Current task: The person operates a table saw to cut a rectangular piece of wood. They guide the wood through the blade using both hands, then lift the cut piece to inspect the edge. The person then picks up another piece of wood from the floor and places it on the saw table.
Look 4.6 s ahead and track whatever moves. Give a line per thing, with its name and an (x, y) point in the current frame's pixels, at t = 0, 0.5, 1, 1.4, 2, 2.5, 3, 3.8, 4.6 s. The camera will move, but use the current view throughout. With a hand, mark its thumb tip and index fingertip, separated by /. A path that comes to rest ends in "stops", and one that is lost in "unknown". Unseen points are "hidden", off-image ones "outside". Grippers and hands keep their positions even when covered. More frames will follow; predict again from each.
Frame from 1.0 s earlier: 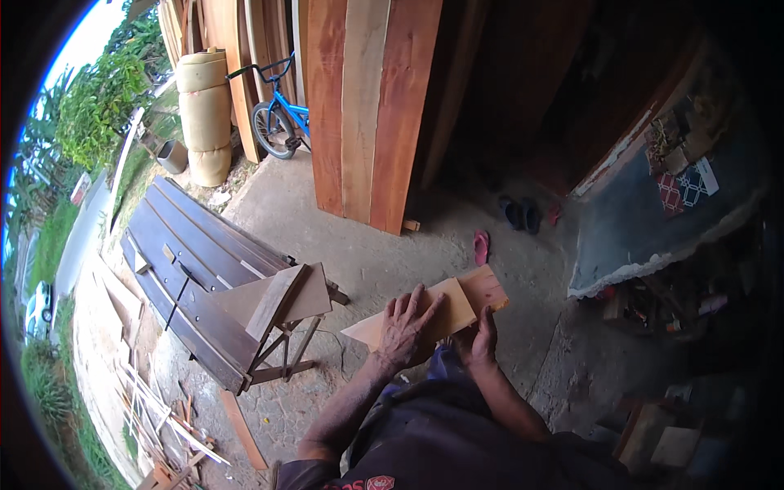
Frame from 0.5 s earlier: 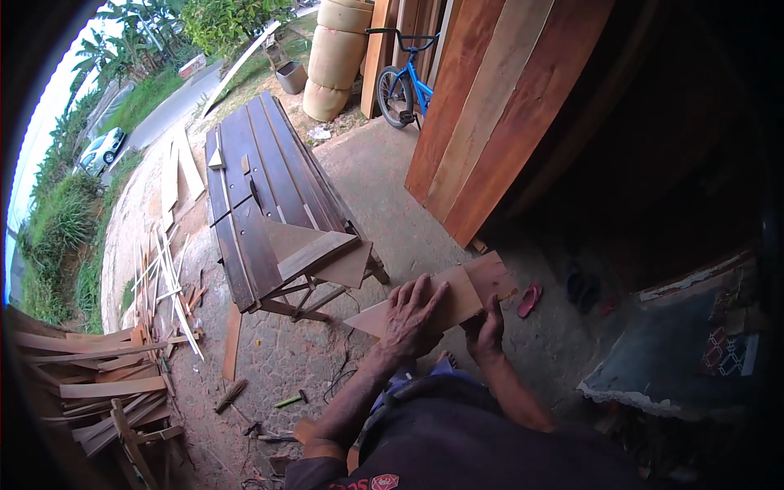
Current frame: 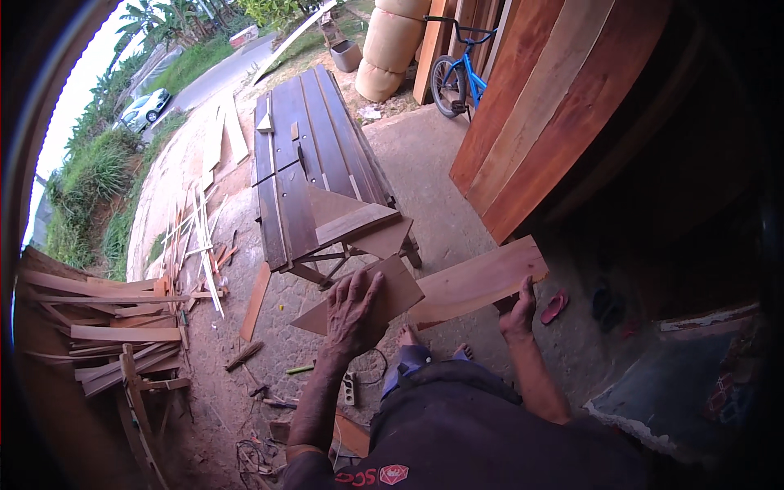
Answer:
pale wood block with an angled end: (365, 300) (399, 348) (396, 373) (398, 374) (404, 372) (393, 342) (432, 363) (489, 259) (486, 234)
rectangular pinkish wooden board with a knot: (475, 283) (495, 283) (460, 290) (423, 302) (427, 298) (474, 255) (414, 300) (370, 318) (365, 303)
left hand: (383, 322)/(380, 276) (407, 379)/(387, 332) (396, 359)/(388, 330) (378, 351)/(386, 344) (387, 355)/(391, 337) (385, 330)/(385, 317) (387, 311)/(386, 292) (350, 326)/(350, 313) (356, 319)/(348, 309)
right hand: (531, 276)/(521, 267) (548, 276)/(537, 267) (515, 280)/(502, 272) (472, 288)/(462, 283) (452, 296)/(447, 294) (489, 220)/(470, 221) (401, 269)/(400, 262) (530, 237)/(523, 230) (539, 230)/(526, 220)

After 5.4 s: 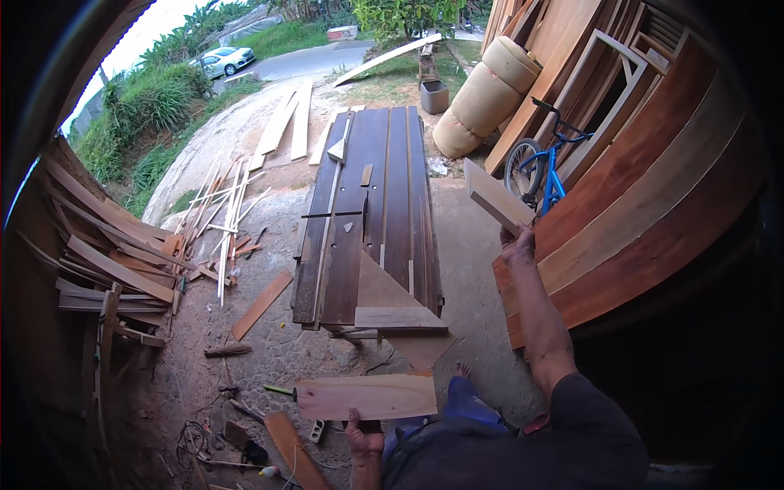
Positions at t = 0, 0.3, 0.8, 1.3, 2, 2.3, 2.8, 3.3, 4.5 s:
pale wood block with an angled end: (497, 197) (445, 164) (407, 150) stops
rectangular pinkish wooden board with a knot: (365, 397) (373, 406) (400, 395) (398, 307) (401, 289) (401, 287) (402, 287) (408, 288) (410, 280)
left hand: (351, 410)/(351, 397) (363, 423)/(358, 411) (395, 410)/(385, 402) (410, 319)/(398, 312) (433, 334)/(413, 287) (434, 331)/(406, 287) (434, 331)/(405, 288) (426, 330)/(406, 292) (410, 309)/(407, 286)
right hand: (516, 221)/(513, 219) (451, 180)/(450, 180) (418, 163)/(416, 175) (448, 340)/(425, 296) (436, 310)/(414, 280) (438, 311)/(415, 281) (440, 310)/(418, 283) (433, 320)/(417, 288) (430, 312)/(418, 287)

